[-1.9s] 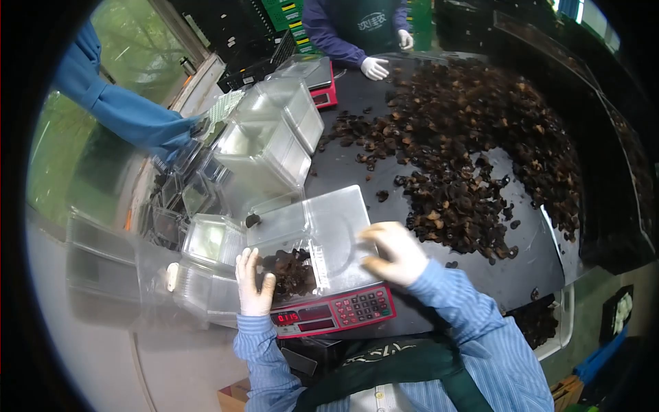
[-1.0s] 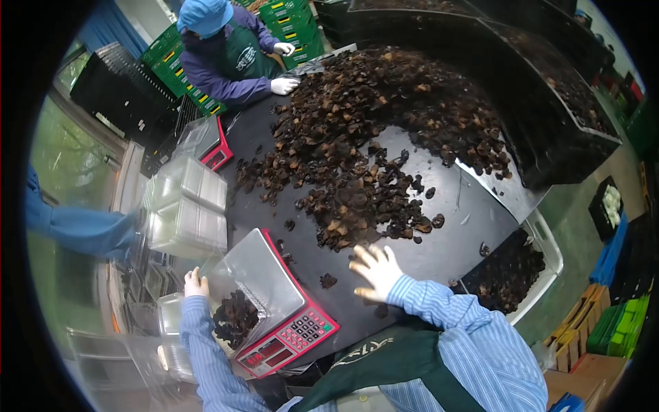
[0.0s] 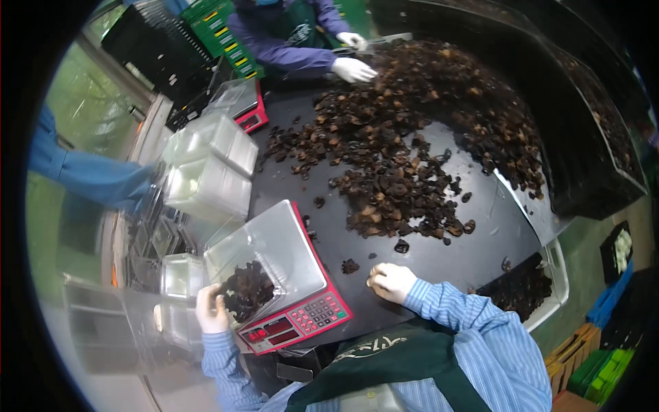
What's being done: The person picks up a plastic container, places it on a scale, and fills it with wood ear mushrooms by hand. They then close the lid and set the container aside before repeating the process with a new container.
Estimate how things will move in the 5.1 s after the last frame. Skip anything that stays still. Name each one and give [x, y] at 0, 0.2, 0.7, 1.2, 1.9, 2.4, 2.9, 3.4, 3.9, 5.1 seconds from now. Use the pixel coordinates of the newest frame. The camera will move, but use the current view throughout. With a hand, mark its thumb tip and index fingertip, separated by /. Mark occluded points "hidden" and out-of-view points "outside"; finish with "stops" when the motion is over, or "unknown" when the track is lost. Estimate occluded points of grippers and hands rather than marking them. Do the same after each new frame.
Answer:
clear plastic clamshell container: [245, 278] [248, 276] [269, 268] stops
handful of wood ear mushrooms: [380, 281] [347, 270] [286, 260] [255, 272] hidden hidden hidden hidden hidden hidden
wood ear mushroom piece: hidden hidden hidden hidden [238, 290] [236, 291] [374, 287] hidden hidden hidden
left hand: [217, 297]/[216, 288] [243, 303]/[236, 291] [272, 308]/[234, 281] [255, 311]/[231, 291] [245, 300]/[231, 284] [240, 298]/[229, 284] [375, 296]/[372, 280] [405, 264]/[408, 256] [322, 310]/[313, 305] [210, 320]/[193, 309]
right hand: [375, 290]/[370, 283] [348, 275]/[340, 264] [285, 269]/[273, 255] [264, 276]/[244, 260] [371, 272]/[361, 264] [379, 280]/[370, 272] [434, 270]/[429, 261] [455, 269]/[452, 259] [424, 239]/[416, 225] [328, 209]/[316, 200]

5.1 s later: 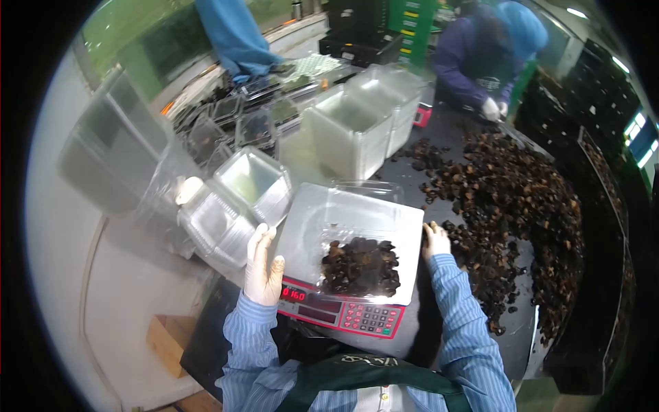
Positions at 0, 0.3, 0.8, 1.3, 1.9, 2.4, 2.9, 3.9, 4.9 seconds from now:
clear plastic clamshell container: [362, 248] [362, 248] [362, 248] [362, 248] [362, 248] [362, 248] [362, 250] [372, 315] hidden
left hand: [281, 257]/[272, 232] [317, 280]/[315, 261] [385, 290]/[389, 282] [332, 250]/[332, 246] [279, 270]/[278, 264] [311, 274]/[313, 254] [326, 292]/[322, 283] [331, 299]/[322, 266] [207, 187]/[195, 169]
right hand: [427, 240]/[424, 225] [433, 233]/[436, 224] [422, 269]/[421, 256] [428, 257]/[428, 248] [442, 232]/[438, 221] [369, 272]/[366, 246] [410, 227]/[415, 200] [416, 296]/[422, 295] [427, 300]/[421, 294]

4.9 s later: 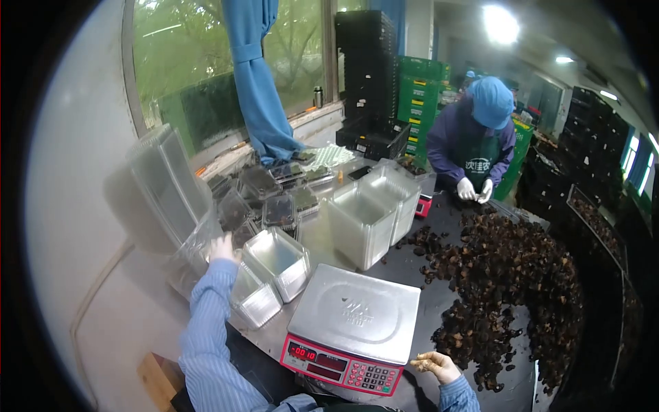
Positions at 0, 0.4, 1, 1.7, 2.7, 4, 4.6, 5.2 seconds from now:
clear plastic clamshell container: hidden [241, 277] [330, 309] [372, 320] stops
bunch of wood ear mushrooms: hidden hidden hidden [508, 341] [507, 384] [528, 382] [528, 382] [477, 388]
left hand: [238, 254]/[228, 236] [226, 260]/[221, 249] [296, 293]/[293, 285] [452, 349]/[462, 332] outside/[435, 401] [448, 364]/[449, 362] outside/[526, 407] [444, 349]/[445, 343]
right hand: [422, 360]/[417, 356] [417, 368]/[412, 364] [406, 379]/[400, 374] [481, 332]/[491, 321] outside/[457, 401] outside/[488, 407] outside/[474, 408] [453, 393]/[458, 387]

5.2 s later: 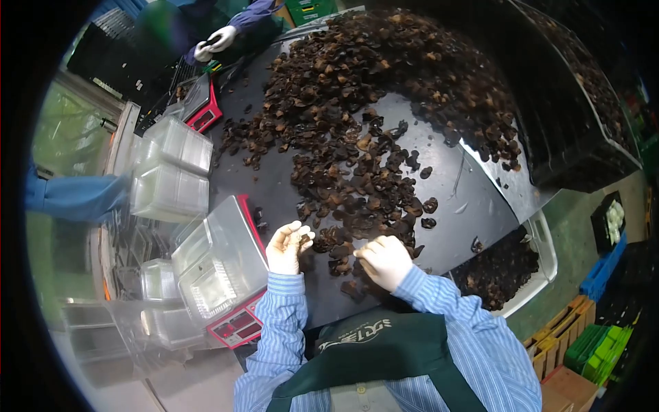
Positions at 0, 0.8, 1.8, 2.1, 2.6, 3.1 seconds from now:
bunch of wood ear mushrooms: [352, 263] [367, 268] [367, 268] [367, 268] [350, 272] [345, 279]
left hand: [297, 231]/[296, 223] [362, 249]/[362, 231] [360, 308]/[332, 267] [359, 300]/[327, 256] [348, 297]/[335, 266] [353, 301]/[332, 268]
right hand: [364, 262]/[359, 254] [425, 244]/[413, 241] [424, 275]/[428, 270] [466, 283]/[475, 259] [357, 264]/[352, 258] [346, 265]/[341, 259]

